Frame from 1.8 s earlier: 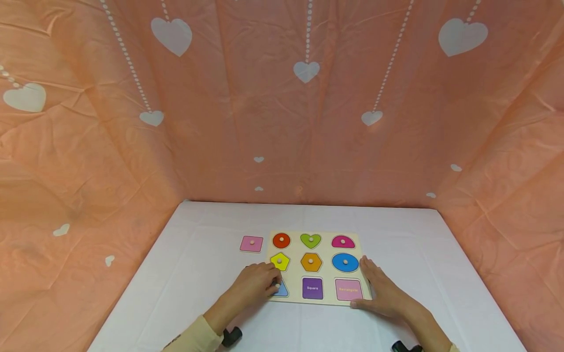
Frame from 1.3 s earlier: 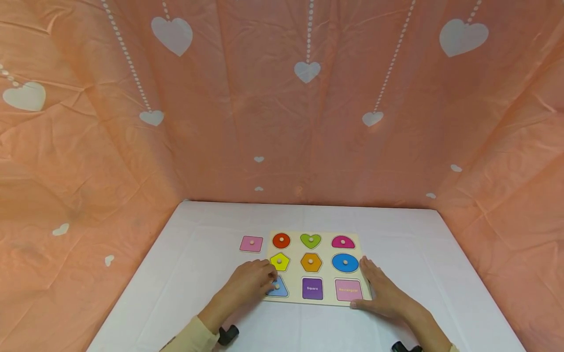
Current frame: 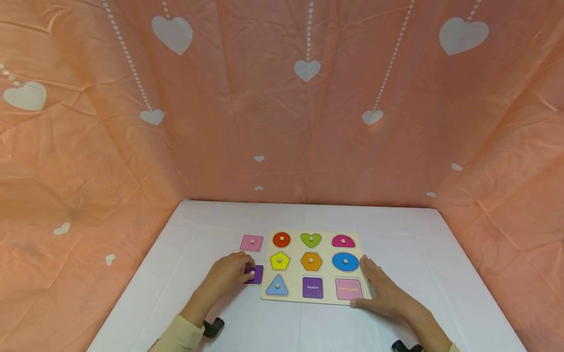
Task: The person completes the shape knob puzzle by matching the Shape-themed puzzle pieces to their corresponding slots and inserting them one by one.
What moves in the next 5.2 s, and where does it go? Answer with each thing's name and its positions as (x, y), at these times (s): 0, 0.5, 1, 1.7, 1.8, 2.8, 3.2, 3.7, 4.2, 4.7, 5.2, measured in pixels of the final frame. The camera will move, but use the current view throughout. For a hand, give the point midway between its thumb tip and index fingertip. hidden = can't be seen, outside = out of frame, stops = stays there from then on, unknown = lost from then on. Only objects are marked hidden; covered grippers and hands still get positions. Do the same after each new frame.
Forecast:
purple square puzzle piece: (253, 275) (253, 275) (253, 274) (255, 272) (259, 271) (285, 276) (296, 279) (305, 283) (310, 286) stops
left hand: (250, 274) (249, 275) (249, 275) (251, 272) (254, 272) (282, 277) (293, 280) (302, 283) (307, 287) stops

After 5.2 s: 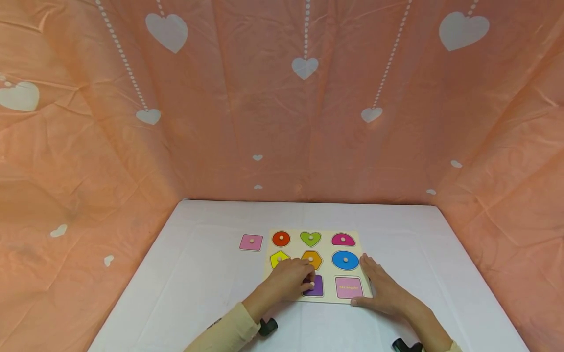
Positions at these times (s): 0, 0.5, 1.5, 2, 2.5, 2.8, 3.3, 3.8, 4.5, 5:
left hand: (310, 287) (307, 285) (278, 262) (260, 252) (249, 245) stops

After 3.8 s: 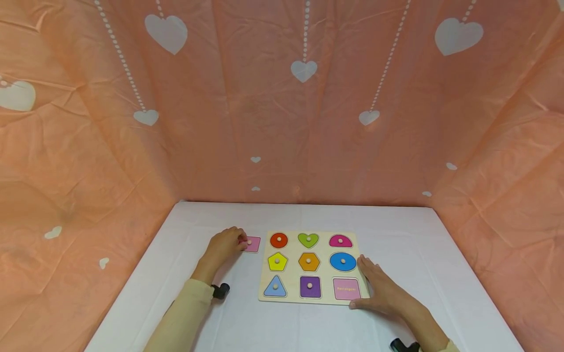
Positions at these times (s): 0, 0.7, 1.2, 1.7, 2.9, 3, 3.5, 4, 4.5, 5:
pink rectangle puzzle piece: (248, 244) (250, 244) (250, 244) (251, 243) (288, 255) (292, 258) (308, 267) (322, 276) (332, 284) (339, 287)
left hand: (243, 245) (246, 244) (246, 244) (248, 243) (284, 255) (287, 257) (303, 267) (318, 276) (328, 282) (334, 286)

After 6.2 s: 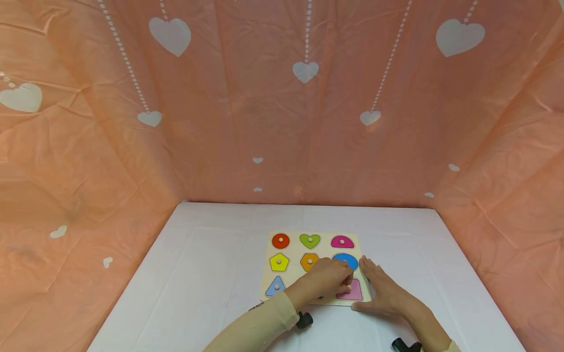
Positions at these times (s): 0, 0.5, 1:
left hand: (346, 290) (343, 289) (328, 278)

